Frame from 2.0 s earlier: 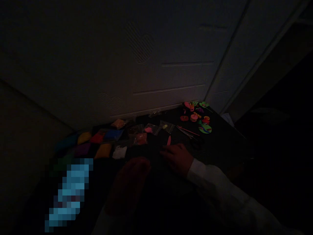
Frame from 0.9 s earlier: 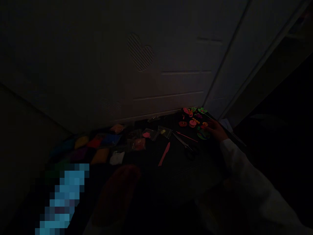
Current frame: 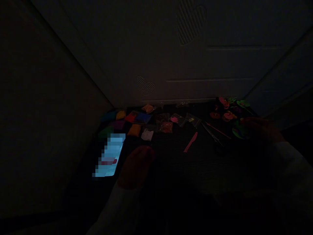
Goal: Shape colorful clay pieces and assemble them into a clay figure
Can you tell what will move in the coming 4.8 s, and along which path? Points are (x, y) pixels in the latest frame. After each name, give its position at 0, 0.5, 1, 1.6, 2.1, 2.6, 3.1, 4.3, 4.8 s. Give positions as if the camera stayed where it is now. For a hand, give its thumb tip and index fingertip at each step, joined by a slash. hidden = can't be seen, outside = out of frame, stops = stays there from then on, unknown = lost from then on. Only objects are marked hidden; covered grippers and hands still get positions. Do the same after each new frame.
green clay disc with red and blue decorations: (240, 131) (197, 135) (177, 140) stops
pink plastic clay knife: (191, 142) (191, 142) (191, 142) (188, 145) (191, 144) (194, 143) (197, 142) stops
thin pink needle tool: (218, 131) (218, 131) (218, 131) (218, 131) (218, 131) (218, 131) (216, 129) hidden (219, 124)
small pink clay piece: hidden hidden hidden hidden hidden hidden hidden (169, 149) (178, 135)
left hand: (147, 150)/(147, 148) (149, 150)/(148, 148) (147, 149)/(148, 147) (149, 148)/(149, 147) (152, 147)/(152, 147) (153, 146)/(153, 146) (157, 146)/(156, 146) (168, 147)/(168, 147) (177, 136)/(177, 135)
right hand: (244, 121)/(243, 120) (197, 124)/(196, 123) (178, 130)/(178, 128) (189, 134)/(188, 130) (195, 142)/(193, 139) (186, 147)/(188, 141) (216, 130)/(216, 128) (230, 129)/(227, 123) (213, 124)/(203, 127)

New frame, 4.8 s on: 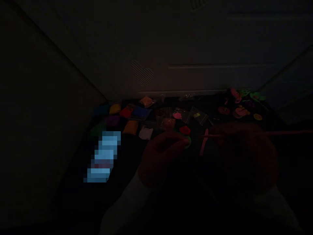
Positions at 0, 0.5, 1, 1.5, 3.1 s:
thin pink needle tool: (254, 134) (231, 125) stops
small pink clay piece: (185, 140) (174, 135) (174, 134) (170, 131) (161, 128)
left hand: (185, 143)/(184, 141) (175, 136)/(174, 135) (173, 135)/(172, 135) (169, 133)/(169, 133) (162, 131)/(161, 130)
right hand: (241, 132)/(225, 135) (223, 131)/(214, 129) (220, 131)/(213, 129) (222, 131)/(216, 129) (225, 127)/(221, 124)

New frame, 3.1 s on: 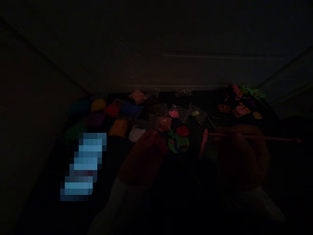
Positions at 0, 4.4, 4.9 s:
small pink clay piece: (156, 134) (181, 148) (183, 149)
left hand: (157, 138)/(155, 136) (181, 148)/(181, 148) (182, 149)/(182, 150)

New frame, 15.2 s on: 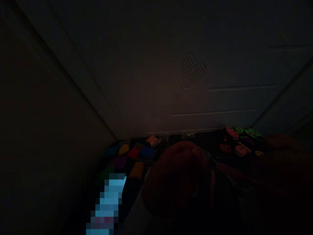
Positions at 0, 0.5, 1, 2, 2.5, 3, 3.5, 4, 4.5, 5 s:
thin pink needle tool: hidden hidden (270, 186) (232, 195) stops
black-handled scissors: (231, 180) (231, 180) (231, 180) (251, 196) (264, 231) hidden hidden hidden hidden hidden
small pink clay piece: (196, 151) (195, 147) (182, 134) (214, 154) (223, 169) (193, 192) (193, 197) (195, 199) (197, 205) (197, 203)
left hand: (196, 152)/(198, 158) (190, 146)/(196, 150) (178, 135)/(179, 136) (210, 157)/(208, 150) (216, 168)/(220, 168) (188, 192)/(190, 195) (188, 194)/(189, 198) (190, 197)/(194, 202) (196, 203)/(198, 206) (194, 199)/(197, 204)

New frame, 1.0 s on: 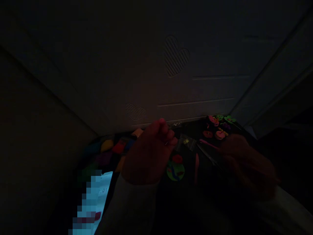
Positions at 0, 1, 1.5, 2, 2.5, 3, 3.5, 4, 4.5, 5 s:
thin pink needle tool: (237, 159) (211, 172) stops
black-handled scissors: (212, 160) (223, 169) (226, 186) (233, 227) (230, 228) (224, 222) (222, 221) (222, 224) (221, 222) (220, 222)
small pink clay piece: (162, 121) (192, 137) (199, 149) (175, 174) (175, 178) (178, 180) (179, 185) stops
left hand: (158, 123)/(159, 123) (189, 140)/(187, 135) (193, 149)/(196, 149) (170, 175)/(172, 177) (171, 177)/(171, 181) (173, 179)/(176, 183) (178, 183)/(180, 185) (177, 181)/(180, 184) (178, 183)/(179, 183) (177, 183)/(179, 185)
right hand: (223, 165)/(215, 159) (231, 177)/(225, 168) (251, 188)/(244, 178) (239, 224)/(227, 200) (235, 223)/(225, 201) (234, 221)/(224, 199) (233, 221)/(222, 199) (230, 219)/(220, 199) (230, 219)/(218, 199) (229, 218)/(217, 199)

